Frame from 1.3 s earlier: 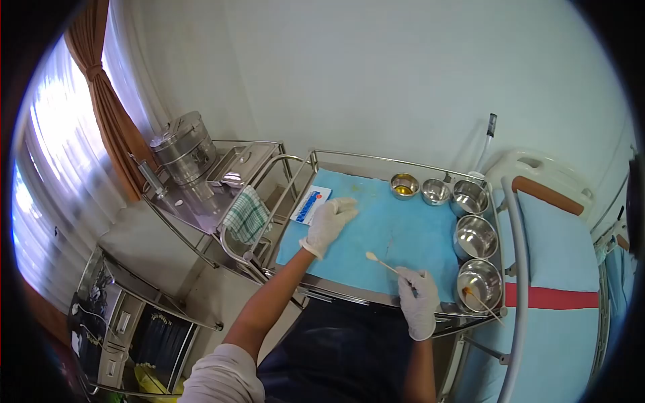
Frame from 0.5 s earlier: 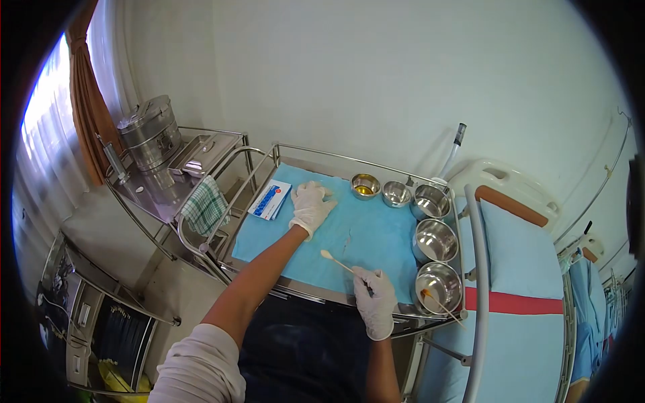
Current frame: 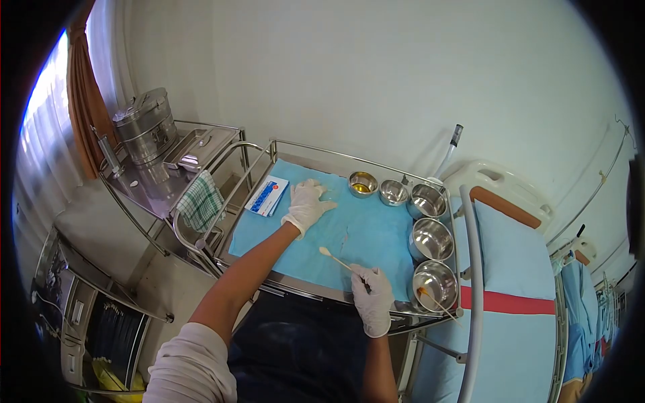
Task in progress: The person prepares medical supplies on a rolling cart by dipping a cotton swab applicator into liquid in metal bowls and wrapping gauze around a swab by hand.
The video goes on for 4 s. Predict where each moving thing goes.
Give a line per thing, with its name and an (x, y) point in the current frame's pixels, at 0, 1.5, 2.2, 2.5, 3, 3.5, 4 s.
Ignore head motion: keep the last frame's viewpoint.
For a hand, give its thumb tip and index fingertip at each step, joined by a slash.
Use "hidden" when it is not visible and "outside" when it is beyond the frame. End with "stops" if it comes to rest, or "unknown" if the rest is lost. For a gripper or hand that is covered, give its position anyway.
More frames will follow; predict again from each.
white-tipped cotton swab: (340, 261) (377, 255) (437, 252) (437, 246) stops
orange-tipped cotton swab: (436, 303) (436, 303) (436, 303) (436, 303) (438, 303) (441, 269) (386, 192)
left hand: (331, 203)/(326, 189) (339, 276)/(344, 261) (337, 272)/(340, 265) (335, 265)/(339, 261) (323, 253)/(325, 249) (318, 249)/(323, 244) (317, 248)/(323, 241)
right hand: (355, 277)/(354, 267) (381, 277)/(381, 267) (449, 270)/(449, 261) (455, 295)/(461, 282) (444, 311)/(447, 301) (451, 291)/(452, 280) (390, 195)/(390, 192)

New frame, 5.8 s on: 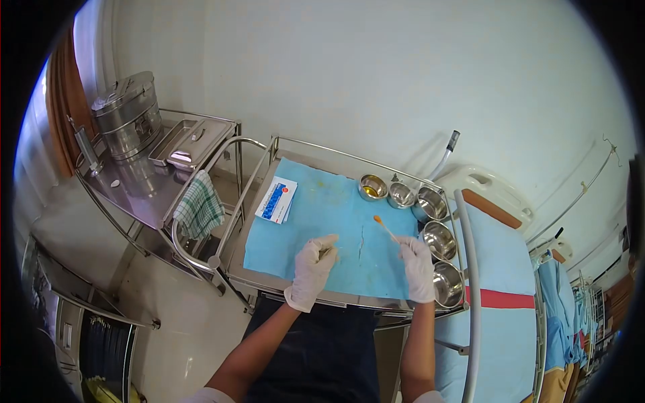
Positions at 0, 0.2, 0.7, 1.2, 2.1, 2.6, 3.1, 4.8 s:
orange-tipped cotton swab: (389, 232) (380, 256) (369, 271) (367, 272) (369, 271) (368, 272) hidden (370, 272)
small clear glass slide: (337, 242) (340, 245) (346, 253) stops
right hand: (404, 248)/(394, 243) (396, 276)/(387, 265) (384, 288)/(377, 278) stops

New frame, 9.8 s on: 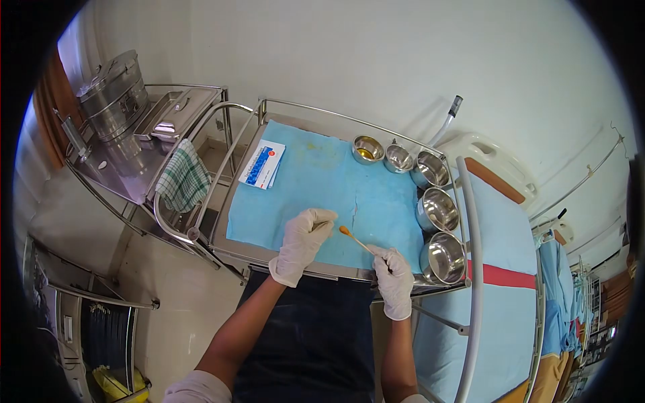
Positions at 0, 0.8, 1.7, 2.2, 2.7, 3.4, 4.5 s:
orange-tipped cotton swab: (360, 243) (356, 243) (358, 242) (359, 245) (357, 242) (392, 221) hidden
right hand: (377, 259)/(368, 250) (376, 259)/(369, 250) (377, 260)/(370, 250) (377, 261)/(369, 251) (378, 259)/(370, 250) (403, 245)/(397, 232) (412, 209)/(402, 204)

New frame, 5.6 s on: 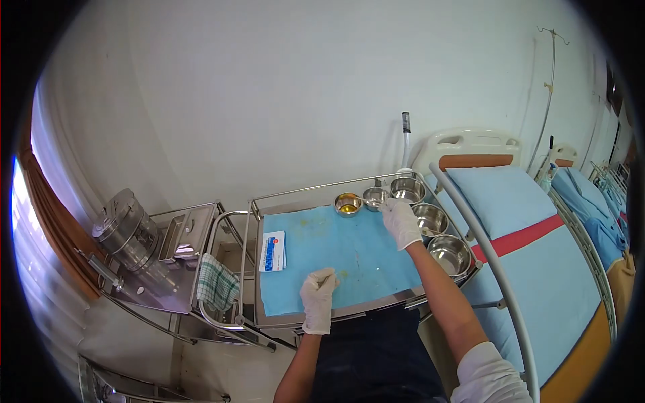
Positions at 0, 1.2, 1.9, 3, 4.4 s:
small clear glass slide: hidden hidden hidden (360, 299) (377, 303)
left hand: (334, 276)/(332, 270) (335, 277)/(332, 271) (336, 274)/(333, 268) (356, 301)/(352, 296) (349, 331)/(346, 301)
right hand: (385, 207)/(384, 209) (481, 264)/(480, 265) (441, 277)/(437, 273) (366, 300)/(366, 307) (387, 308)/(387, 314)

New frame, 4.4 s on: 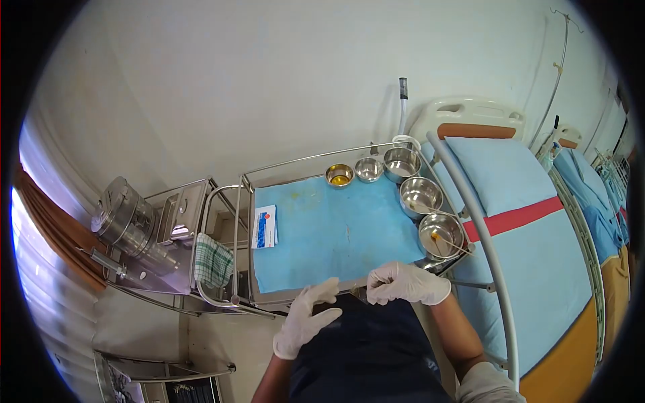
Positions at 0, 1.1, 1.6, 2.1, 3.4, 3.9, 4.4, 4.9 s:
white-tipped cotton swab: (427, 206) (427, 206) (427, 206) (427, 207) (369, 260) (369, 264) (366, 260) (365, 259)
left hand: (337, 312)/(335, 282) (358, 305)/(360, 283) (357, 299)/(359, 281) (341, 278)/(337, 264) (336, 275)/(333, 261) stops
right hand: (373, 293)/(373, 299) (373, 293)/(373, 296) (370, 284)/(370, 289) (441, 208)/(440, 202) (384, 265)/(380, 260) stops

